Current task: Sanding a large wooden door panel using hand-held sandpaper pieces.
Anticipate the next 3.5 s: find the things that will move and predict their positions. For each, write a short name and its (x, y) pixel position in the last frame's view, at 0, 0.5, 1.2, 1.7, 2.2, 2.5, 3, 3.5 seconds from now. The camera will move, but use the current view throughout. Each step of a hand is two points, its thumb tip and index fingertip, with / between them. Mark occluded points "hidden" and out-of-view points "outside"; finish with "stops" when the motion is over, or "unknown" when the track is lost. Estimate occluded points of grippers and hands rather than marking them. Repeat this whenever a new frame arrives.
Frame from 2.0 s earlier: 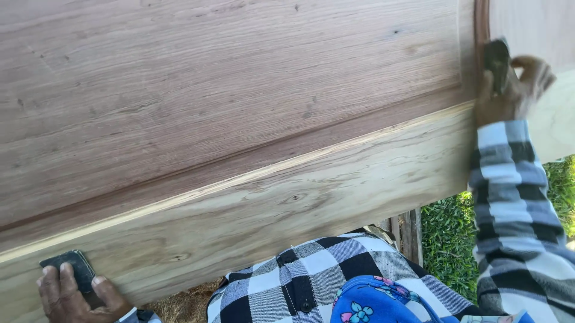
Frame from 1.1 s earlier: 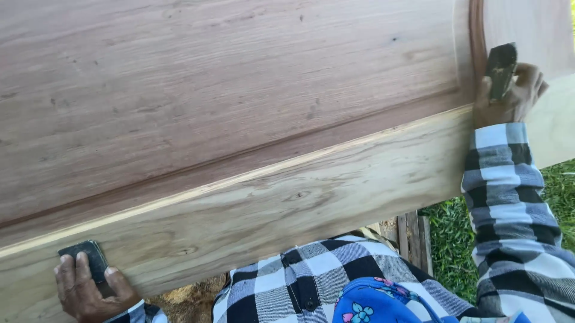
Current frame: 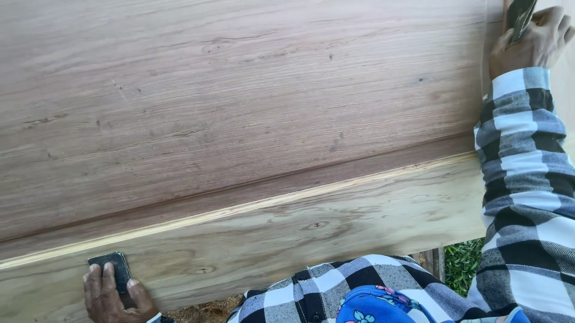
dark folded sandpaper piece: (111, 272) (110, 274) (109, 278) (109, 286) (112, 289) (106, 292) (134, 274) (290, 211)
dark folded sandpaper piece: (519, 15) (524, 20) (505, 46) (547, 122) (245, 173) (340, 153) (290, 232) (508, 188)
left hand: (131, 283)/(109, 270) (129, 286)/(107, 272) (129, 288)/(108, 274) (130, 296)/(106, 282) (134, 295)/(110, 280) (129, 299)/(104, 285) (153, 281)/(135, 263) (289, 226)/(295, 204)
right hand: (529, 45)/(524, 42) (526, 43)/(522, 41) (510, 69)/(507, 62) (540, 139)/(562, 119) (269, 169)/(256, 142) (360, 162)/(348, 137) (298, 250)/(313, 207) (479, 196)/(517, 173)

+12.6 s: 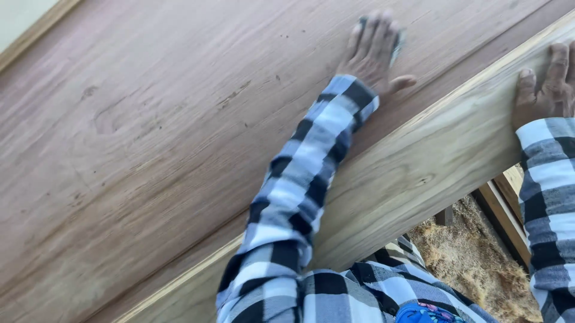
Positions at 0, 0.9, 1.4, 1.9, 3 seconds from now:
dark folded sandpaper piece: (381, 39) (239, 23) (207, 88) (222, 163) (453, 70)
left hand: (409, 84)/(385, 24) (291, 50)/(242, 7) (248, 107)/(213, 75) (259, 187)/(220, 150) (463, 118)/(461, 65)
right hand: (534, 71)/(560, 44) (537, 62)/(567, 33) (558, 74)/outside unknown

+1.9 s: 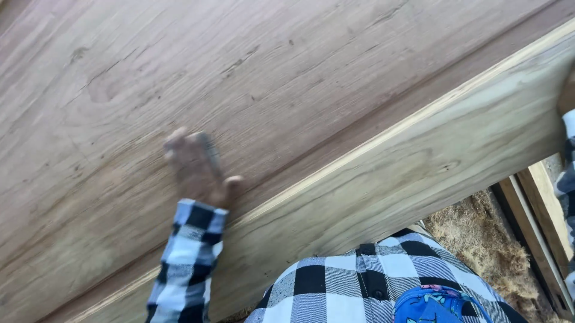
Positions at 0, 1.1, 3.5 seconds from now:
dark folded sandpaper piece: (198, 153) (452, 60) (143, 176)
left hand: (238, 178)/(195, 138) (459, 113)/(461, 54) (182, 167)/(126, 168)

